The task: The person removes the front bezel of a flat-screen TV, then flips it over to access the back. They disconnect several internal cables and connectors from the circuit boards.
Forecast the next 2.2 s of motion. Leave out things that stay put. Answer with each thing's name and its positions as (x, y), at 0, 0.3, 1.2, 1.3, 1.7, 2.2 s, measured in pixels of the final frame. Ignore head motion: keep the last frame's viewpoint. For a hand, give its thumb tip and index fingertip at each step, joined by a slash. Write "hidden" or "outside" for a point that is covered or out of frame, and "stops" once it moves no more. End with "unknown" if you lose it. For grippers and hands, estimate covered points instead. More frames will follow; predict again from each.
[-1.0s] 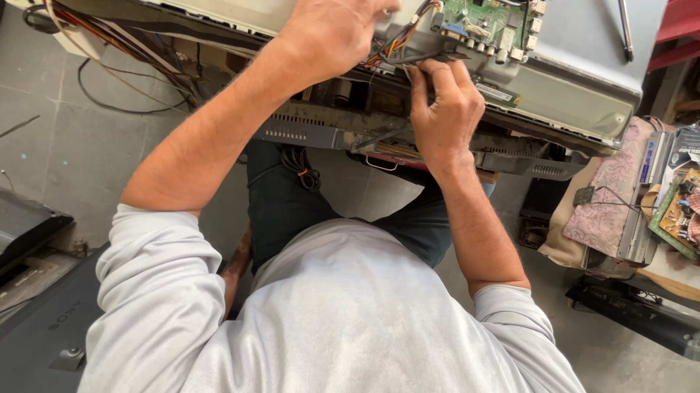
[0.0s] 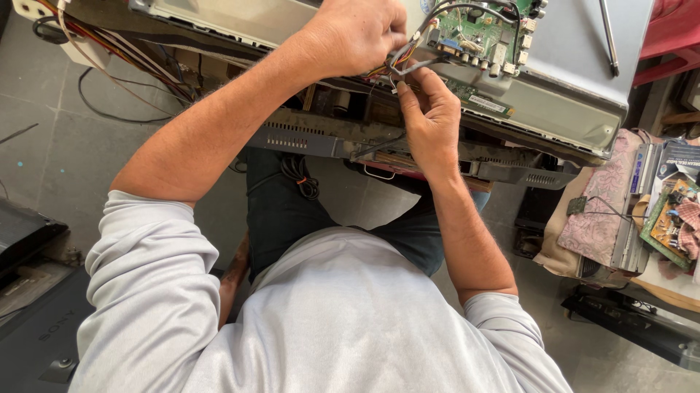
multicolored wire bundle: (394, 63) (392, 68) (377, 55) stops
gray cable with white connector: (416, 68) (418, 65) (414, 102) stops
left hand: (402, 41)/(394, 39) (397, 48)/(396, 43) (369, 16)/(364, 20) (367, 18)/(367, 12) (340, 33)/(342, 16) (356, 52)/(355, 31)
right hand: (400, 86)/(400, 66) (396, 80)/(402, 67) (384, 16)/(381, 12) (384, 21)/(379, 16) (383, 30)/(381, 24) (386, 27)/(383, 23)

